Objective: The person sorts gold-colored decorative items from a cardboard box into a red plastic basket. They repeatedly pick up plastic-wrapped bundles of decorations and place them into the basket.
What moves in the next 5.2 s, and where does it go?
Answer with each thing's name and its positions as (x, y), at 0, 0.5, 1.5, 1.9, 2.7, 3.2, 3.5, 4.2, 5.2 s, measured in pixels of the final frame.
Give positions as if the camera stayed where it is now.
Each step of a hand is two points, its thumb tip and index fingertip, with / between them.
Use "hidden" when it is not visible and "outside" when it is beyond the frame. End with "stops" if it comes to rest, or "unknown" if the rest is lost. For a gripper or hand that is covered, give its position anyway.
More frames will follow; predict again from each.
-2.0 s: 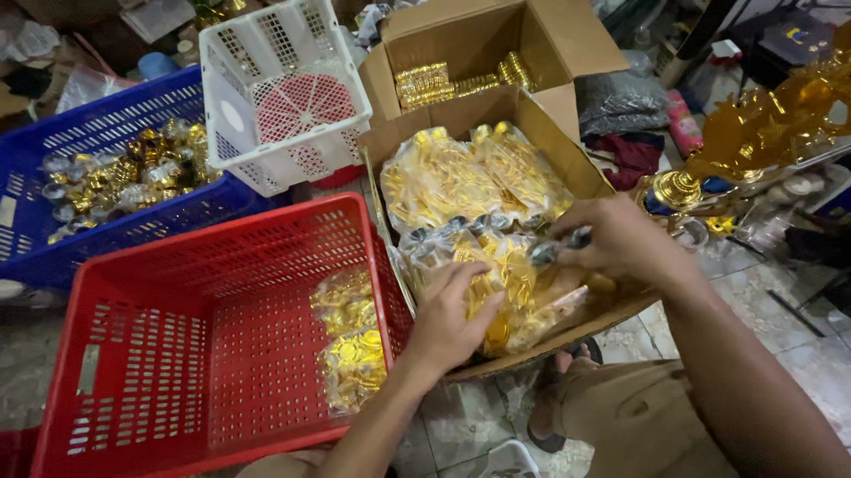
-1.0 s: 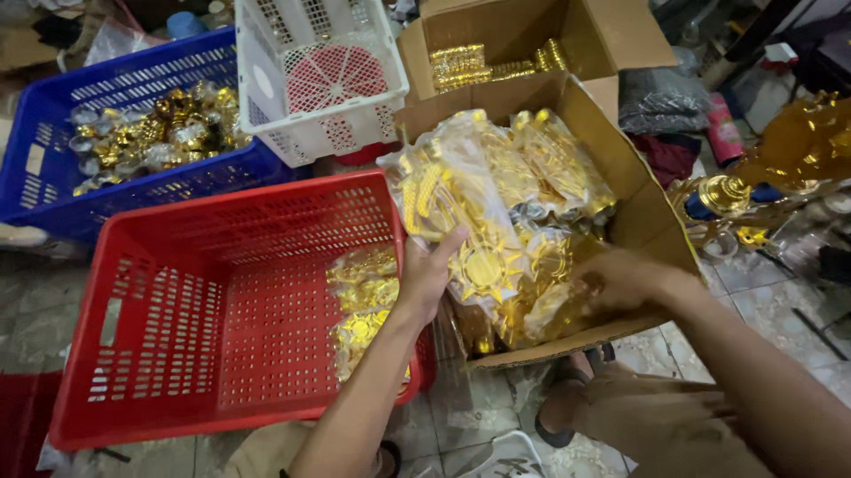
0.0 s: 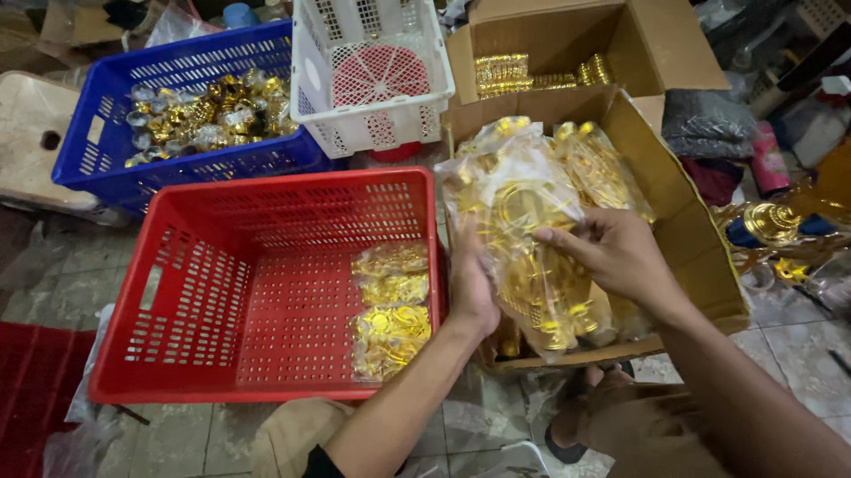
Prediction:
bag of gold ornaments: (535, 246) (491, 250) (372, 350) (374, 359) (385, 356) stops
bag of gold ring ornaments: (598, 170) (598, 170) hidden hidden hidden hidden hidden (601, 161) (499, 195)
left hand: (481, 217)/(503, 230) (490, 237)/(469, 231) (138, 294)/(179, 285) (154, 284)/(197, 273) (167, 277)/(208, 265) (161, 279)/(207, 270) (193, 267)/(232, 256) (456, 251)/(462, 253) (482, 189)/(477, 197)
right hand: (541, 242)/(561, 257) (498, 260)/(515, 263) (381, 361)/(382, 355) (389, 381)/(383, 345) (348, 345)/(352, 342) (352, 332)/(354, 335) (350, 257)/(341, 241) (596, 200)/(623, 177) (569, 213)/(562, 207)

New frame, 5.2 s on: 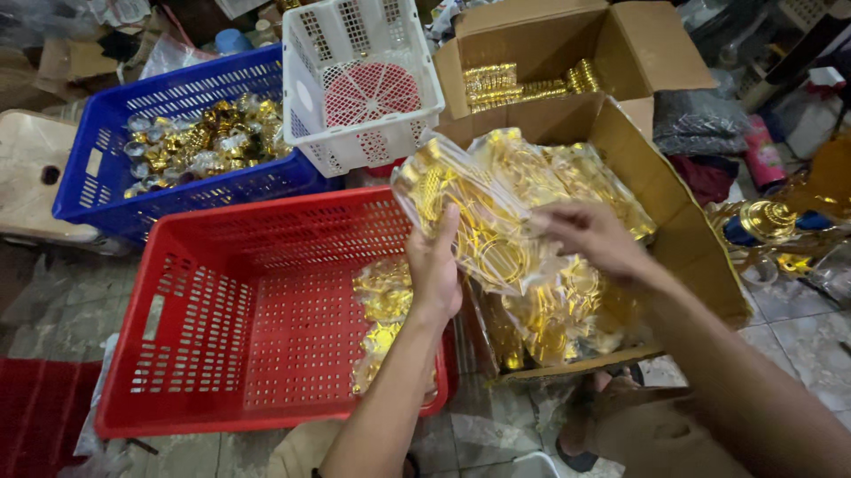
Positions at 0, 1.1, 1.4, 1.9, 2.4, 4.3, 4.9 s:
bag of gold ring ornaments: (472, 215) (480, 236) hidden hidden hidden hidden hidden
bag of gold ornaments: (592, 186) (542, 204) (484, 221) (388, 220) (351, 292) (392, 300) (392, 300)
left hand: (458, 209)/(456, 215) (460, 227)/(449, 207) (484, 234)/(423, 195) (359, 228)/(293, 194) (345, 301)/(328, 287) (369, 287)/(359, 281) (399, 243)/(402, 223)
right hand: (548, 225)/(542, 219) (582, 208)/(587, 247) (519, 247)/(537, 223) (398, 235)/(411, 213) (346, 309)/(345, 294) (549, 215)/(554, 215) (567, 220)/(605, 198)

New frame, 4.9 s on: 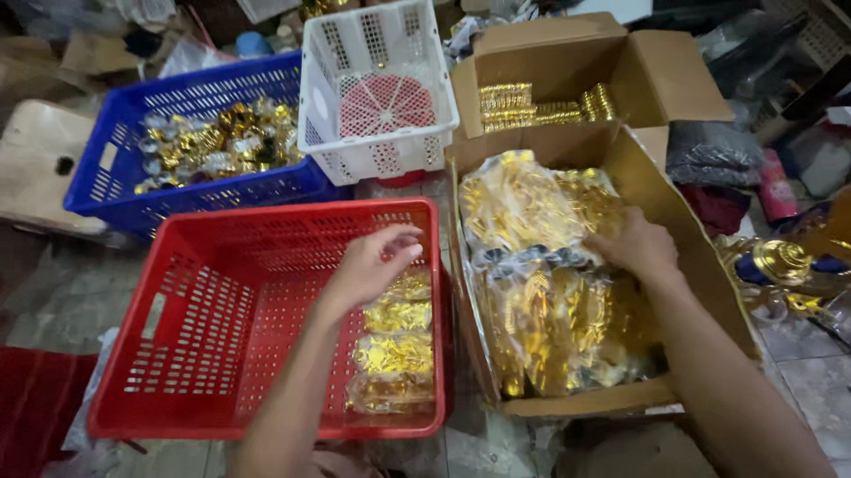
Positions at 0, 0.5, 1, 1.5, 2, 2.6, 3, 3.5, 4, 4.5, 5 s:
bag of gold ring ornaments: (585, 206) (599, 195) (491, 224) (463, 241) (444, 250) (419, 261) hidden hidden hidden hidden hidden
bag of gold ornaments: hidden hidden hidden (548, 197) (549, 173) (427, 259) (390, 254) (303, 254) (379, 301) (393, 311) (389, 314)
left hand: (418, 259)/(421, 238) (469, 289)/(467, 259) (480, 259)/(489, 255) (456, 267)/(447, 255) (438, 259)/(446, 276) (441, 264)/(434, 275) (417, 267)/(410, 254) (256, 246)/(246, 265) (358, 295)/(356, 298) (375, 315)/(363, 305) (370, 302)/(365, 294)
right hand: (586, 245)/(625, 225) (600, 219)/(612, 226) (524, 245)/(549, 274) (545, 215)/(568, 210) (572, 186)/(578, 204) (470, 266)/(484, 231) (418, 274)/(444, 253) (337, 267)/(331, 241) (398, 315)/(397, 299) (388, 339)/(391, 305) (384, 355)/(390, 310)

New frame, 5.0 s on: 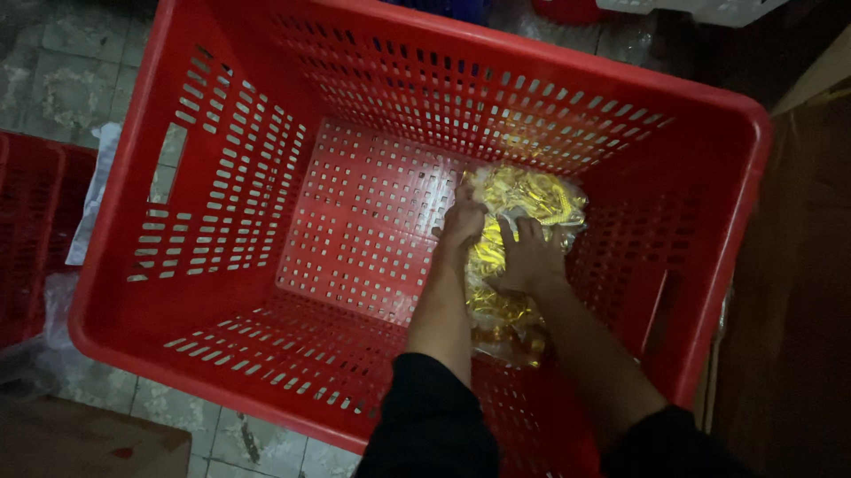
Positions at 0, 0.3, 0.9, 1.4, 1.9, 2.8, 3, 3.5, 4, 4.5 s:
bag of gold ornaments: (512, 242) (509, 243) (514, 240) (599, 362) hidden hidden hidden hidden hidden hidden
left hand: (489, 214)/(477, 194) (475, 213)/(465, 219) (484, 248)/(466, 254) (600, 109)/(590, 85) outside outside outside unknown
right hand: (483, 287)/(504, 226) (506, 271)/(515, 223) (511, 266)/(518, 230) (664, 334)/(624, 271) outside outside outside outside outside outside

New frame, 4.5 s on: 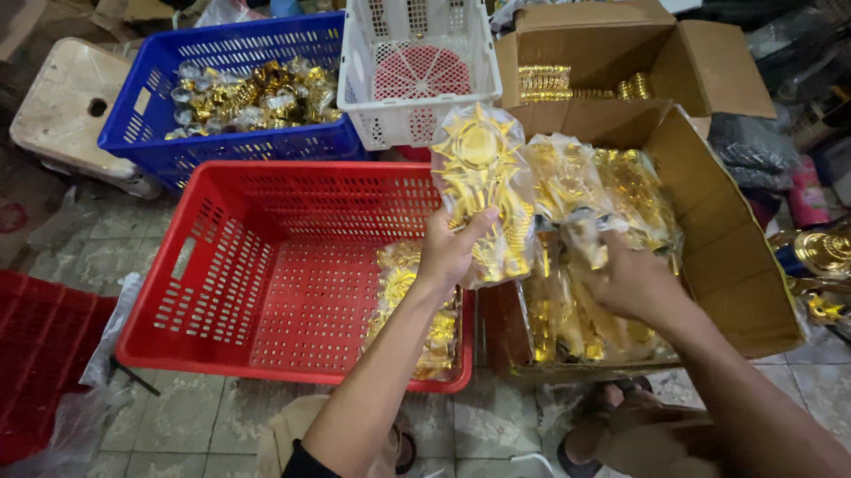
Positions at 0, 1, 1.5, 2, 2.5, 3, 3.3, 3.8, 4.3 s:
bag of gold ornaments: (596, 272) (449, 212) (285, 226) (286, 353) (285, 353) (295, 352) (289, 342) stops
left hand: (497, 215)/(488, 204) (472, 237)/(461, 227) (266, 270)/(278, 270) (181, 300)/(193, 294) (161, 295)/(177, 291) (171, 296)/(184, 293) (204, 290)/(205, 295) (323, 230)/(323, 229) (534, 227)/(531, 224)
right hand: (582, 292)/(598, 262) (459, 174)/(485, 143) (300, 237)/(316, 239) (281, 350)/(277, 345) (296, 338)/(313, 324) (308, 350)/(319, 334) (298, 286)/(300, 277) (603, 186)/(604, 170) (600, 228)/(620, 182)

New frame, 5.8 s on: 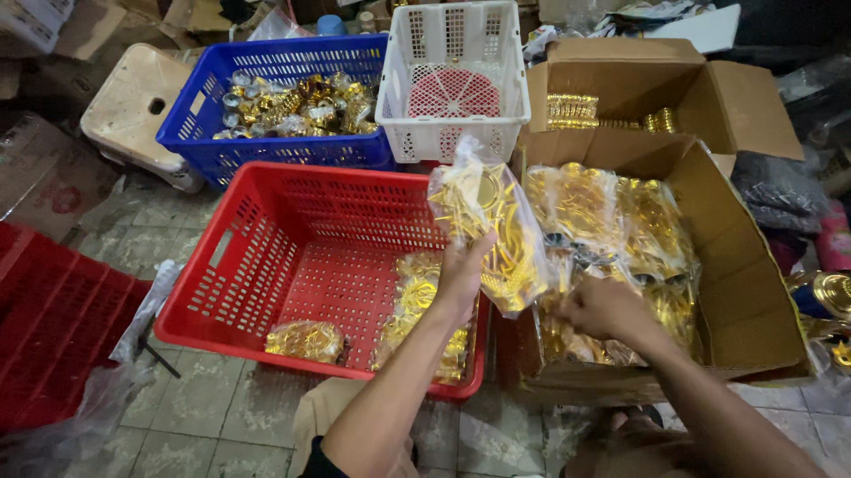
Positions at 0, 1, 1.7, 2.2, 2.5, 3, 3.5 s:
bag of gold ornaments: (489, 228) (533, 259) (533, 215) (507, 220) (486, 231) (467, 235) (416, 216)
bag of gold ornaments: (585, 312) (571, 239) (562, 221) (538, 225) (525, 241) (507, 245) (453, 212)
left hand: (499, 244)/(492, 234) (546, 263)/(547, 265) (562, 307)/(551, 287) (550, 288)/(534, 262) (521, 256)/(509, 252) (489, 258)/(477, 260) (419, 247)/(415, 252)
right hand: (567, 325)/(577, 336) (608, 237)/(625, 259) (513, 242)/(590, 174) (507, 236)/(552, 169) (505, 241)/(538, 225) (511, 244)/(519, 206) (445, 221)/(446, 220)

